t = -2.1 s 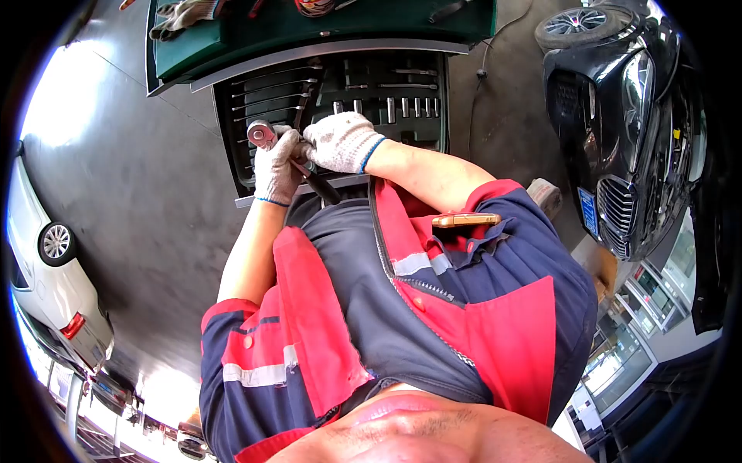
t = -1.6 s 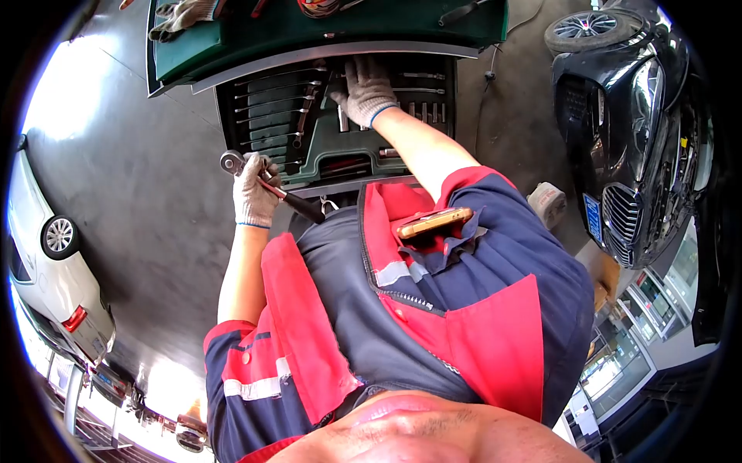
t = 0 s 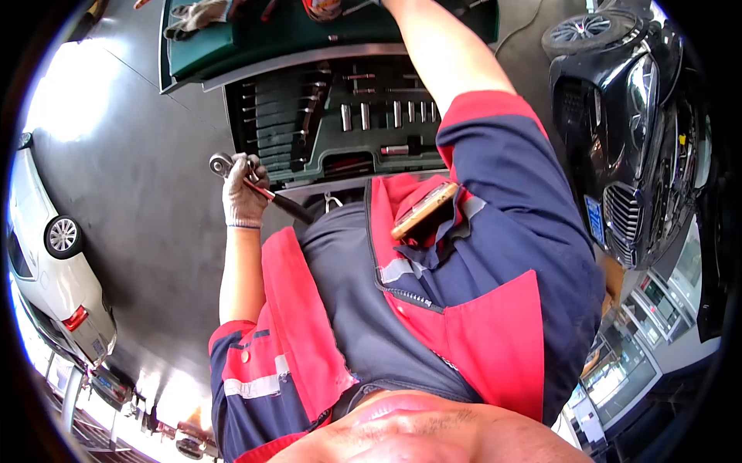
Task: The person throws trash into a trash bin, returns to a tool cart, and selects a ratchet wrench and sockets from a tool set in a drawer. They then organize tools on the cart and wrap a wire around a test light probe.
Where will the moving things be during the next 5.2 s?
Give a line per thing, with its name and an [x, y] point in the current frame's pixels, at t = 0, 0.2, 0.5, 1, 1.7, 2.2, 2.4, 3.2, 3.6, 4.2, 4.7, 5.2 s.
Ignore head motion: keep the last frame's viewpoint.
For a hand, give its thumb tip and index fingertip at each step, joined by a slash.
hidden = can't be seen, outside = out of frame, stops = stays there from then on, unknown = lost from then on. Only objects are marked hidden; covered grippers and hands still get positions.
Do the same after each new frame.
ratchet wrench: hidden [258, 194] [247, 205] [255, 186] [283, 207] [276, 187] [266, 181] [292, 168] [265, 201] [252, 197] stops
drawer with socket set: [336, 52] [336, 52] [336, 52] [336, 52] [336, 52] [324, 55] [325, 54] [332, 125] stops

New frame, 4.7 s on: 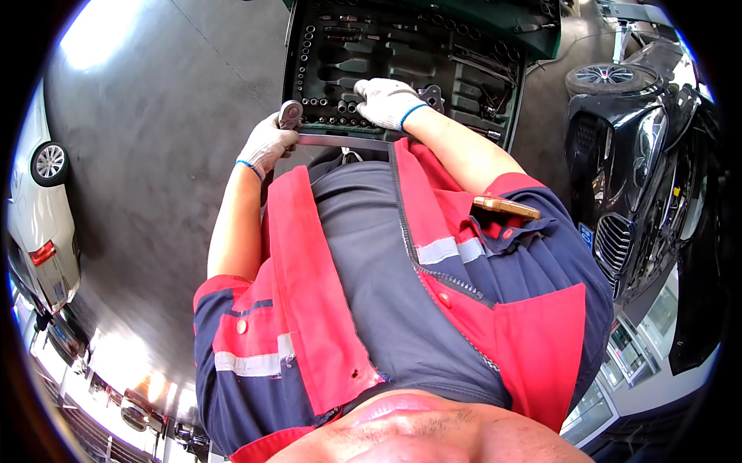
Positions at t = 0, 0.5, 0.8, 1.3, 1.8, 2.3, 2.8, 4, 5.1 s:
ratchet wrench: [284, 127] [284, 127] [284, 127] [283, 128] [289, 126] [296, 131] [296, 128] [309, 130] [280, 135]
small chrome socket: hidden hidden hidden [358, 95] [366, 69] hidden hidden [312, 103] hidden
left hand: [297, 138]/[299, 127] [296, 137]/[299, 127] [296, 137]/[299, 127] [296, 139]/[298, 129] [299, 139]/[301, 131] [297, 146]/[298, 141] [298, 146]/[301, 138] [308, 104]/[316, 85] [289, 112]/[295, 104]
right hand: [358, 106]/[359, 100] [340, 109]/[343, 100] [339, 88]/[343, 85] [372, 91]/[333, 76] [361, 73]/[359, 70] [378, 29]/[374, 32] [373, 9]/[379, 4] [323, 105]/[324, 107] [323, 128]/[324, 126]

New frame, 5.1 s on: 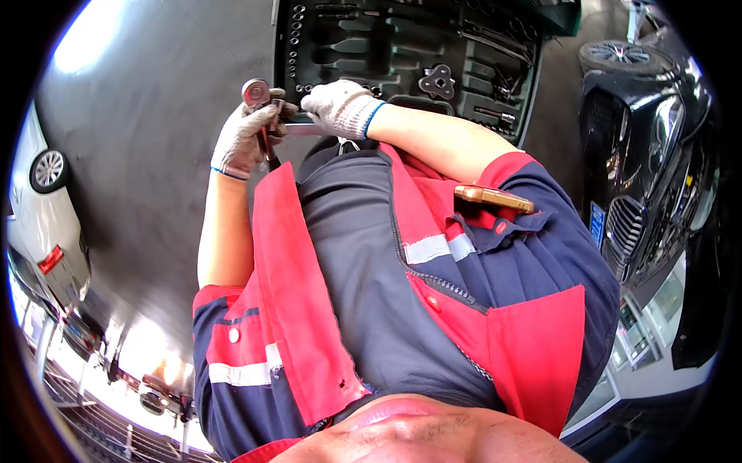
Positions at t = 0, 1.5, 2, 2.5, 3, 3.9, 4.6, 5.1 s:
ratchet wrench: [263, 133] [271, 102] [305, 95] [277, 103] [259, 81] [370, 37] hidden hidden
drawer with socket set: [403, 60] [403, 60] [403, 60] [403, 60] [403, 60] [403, 60] [431, 34] outside
left hand: [273, 103]/[281, 92] [301, 101]/[302, 99] [325, 90]/[327, 94] [295, 96]/[295, 104] [205, 60]/[232, 50] [308, 118]/[299, 134] [382, 94]/[373, 92] outside
right hand: [314, 114]/[316, 112] [372, 97]/[366, 88] [319, 112]/[327, 96] [328, 92]/[333, 91] [332, 71]/[352, 64] [440, 77]/[446, 76] [512, 105]/[506, 111] [536, 130]/[525, 121]

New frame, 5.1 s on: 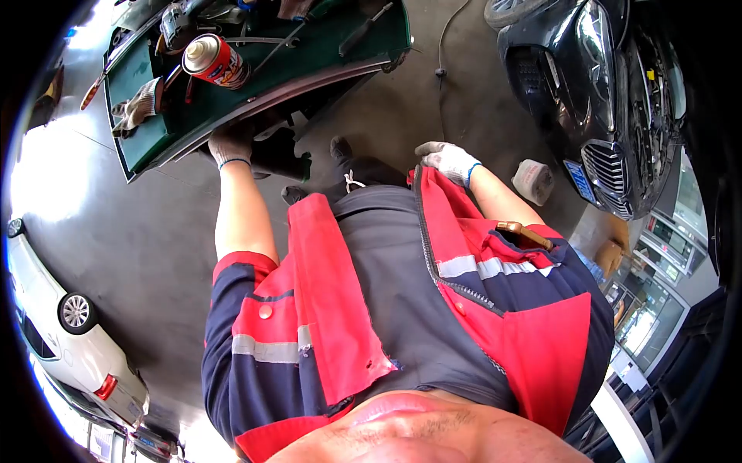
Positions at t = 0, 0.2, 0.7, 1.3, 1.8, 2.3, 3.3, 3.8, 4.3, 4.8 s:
drawer with wrenches and deep sockets: [272, 112] [281, 110] [284, 143] [287, 136] [278, 107] hidden hidden hidden hidden hidden
red spray can: [216, 61] [216, 61] [216, 61] [216, 61] [216, 61] [178, 70] [112, 80] stops
dirty work gloves with blue cuffs: [139, 106] [139, 106] [139, 106] [139, 106] [139, 106] [139, 106] [155, 92] [168, 95] [280, 60] [326, 57]
stained brown work glove: [296, 8] [296, 8] [296, 8] [296, 8] [296, 8] [296, 8] outside outside outside outside
cordless impact wrench: [185, 20] [185, 20] [185, 20] [185, 20] [185, 20] [185, 20] [185, 20] outside outside [469, 45]
left hand: [241, 123]/[242, 115] [243, 122]/[245, 119] [251, 182]/[264, 187] [247, 171]/[261, 180] [246, 93]/[211, 101] [156, 55]/[132, 66] [146, 97]/[141, 90] [151, 75]/[149, 71] [286, 50]/[277, 28] [341, 55]/[346, 22]
right hand: [427, 159]/[419, 153] [412, 144]/[404, 141] [350, 131]/[347, 115] [362, 68]/[359, 55] [323, 39]/[326, 17] [266, 60]/[261, 40] outside outside outside [466, 26]/[478, 38]

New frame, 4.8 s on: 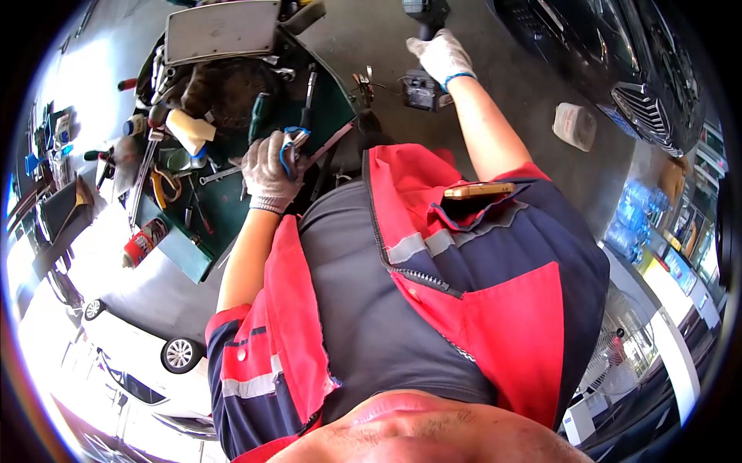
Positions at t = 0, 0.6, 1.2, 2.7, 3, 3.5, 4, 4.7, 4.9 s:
dirty work gloves with blue cuffs: [290, 153] [287, 161] [289, 163] [298, 165] [302, 151] [268, 182] [197, 238] stops
cordless impact wrench: [429, 52] [407, 54] [416, 60] [363, 70] hidden hidden hidden hidden hidden
pale yellow cloth: [190, 128] [190, 128] [190, 128] [190, 128] [190, 128] [171, 127] [188, 113] [92, 204] [93, 236]
left hand: [297, 158]/[281, 132] [297, 159]/[284, 132] [298, 159]/[284, 132] [298, 166]/[279, 133] [295, 161]/[275, 132] [256, 208]/[236, 201] [178, 257]/[165, 261] stops
right hand: [409, 41]/[434, 40] [393, 49]/[419, 41] [401, 52]/[425, 46] [354, 67]/[362, 64] [328, 6]/outside [178, 157]/[175, 131] [178, 129]/[185, 104] [97, 223]/[88, 206] [88, 237]/[77, 235]

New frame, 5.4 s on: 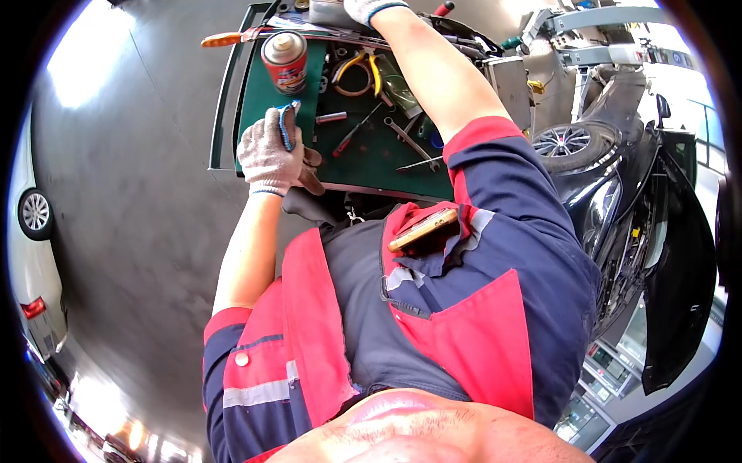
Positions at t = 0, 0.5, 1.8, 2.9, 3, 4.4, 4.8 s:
yellow-handled pliers: [359, 67] [370, 58] [373, 226] hidden hidden hidden hidden
green tube: [400, 88] [400, 88] [400, 88] [400, 88] [400, 88] [352, 11] hidden
right hand: outside [335, 70]/[368, 61] [376, 214]/[371, 220] [342, 220]/[339, 216] [364, 228]/[360, 222] [384, 20]/[385, 8] [379, 45]/[382, 35]

